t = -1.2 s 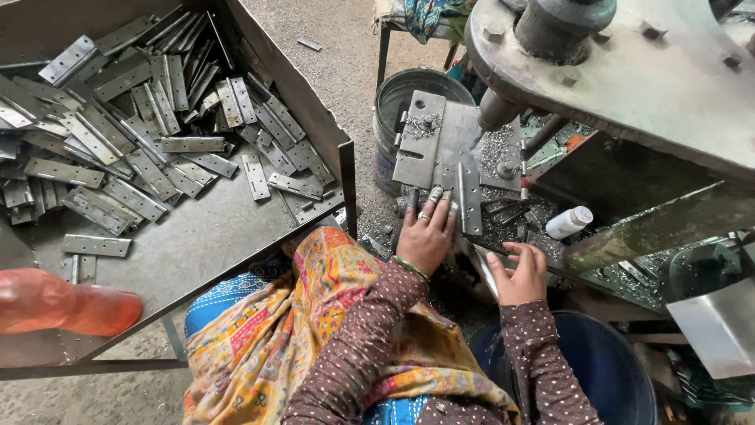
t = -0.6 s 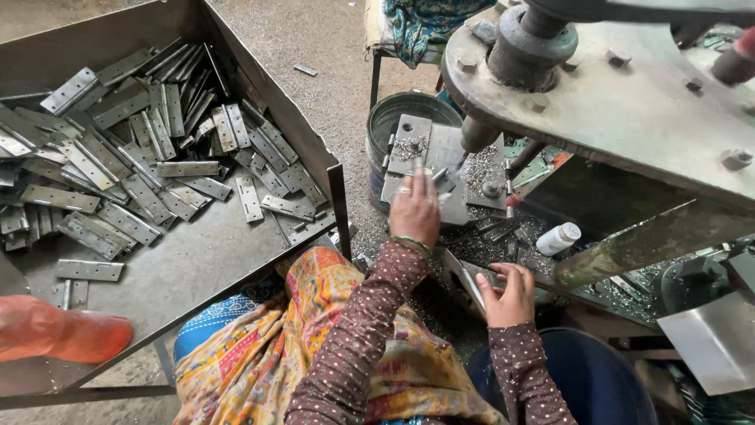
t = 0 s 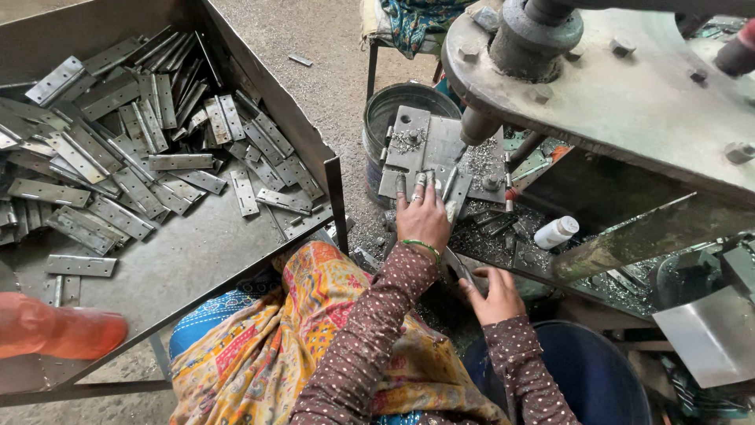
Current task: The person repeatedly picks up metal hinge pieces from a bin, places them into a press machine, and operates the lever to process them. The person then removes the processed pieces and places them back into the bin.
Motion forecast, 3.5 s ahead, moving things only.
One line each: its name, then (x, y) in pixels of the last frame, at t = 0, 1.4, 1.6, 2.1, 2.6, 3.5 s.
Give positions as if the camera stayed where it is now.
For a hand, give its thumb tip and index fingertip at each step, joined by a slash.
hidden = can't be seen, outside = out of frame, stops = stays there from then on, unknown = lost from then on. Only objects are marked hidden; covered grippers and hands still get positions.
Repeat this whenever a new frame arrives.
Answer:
steel hinge with holes: (455, 190) (447, 179) (449, 175) (445, 171) (440, 147) (444, 152)
steel hinge with holes: (460, 270) (450, 284) (462, 268) (454, 282) (460, 277) (455, 287)
left hand: (440, 208)/(433, 195) (435, 201)/(433, 184) (431, 203)/(430, 186) (435, 197)/(432, 187) (441, 186)/(438, 173) (443, 197)/(441, 183)
right hand: (464, 282)/(479, 272) (446, 312)/(469, 294) (455, 298)/(480, 282) (449, 306)/(474, 290) stops

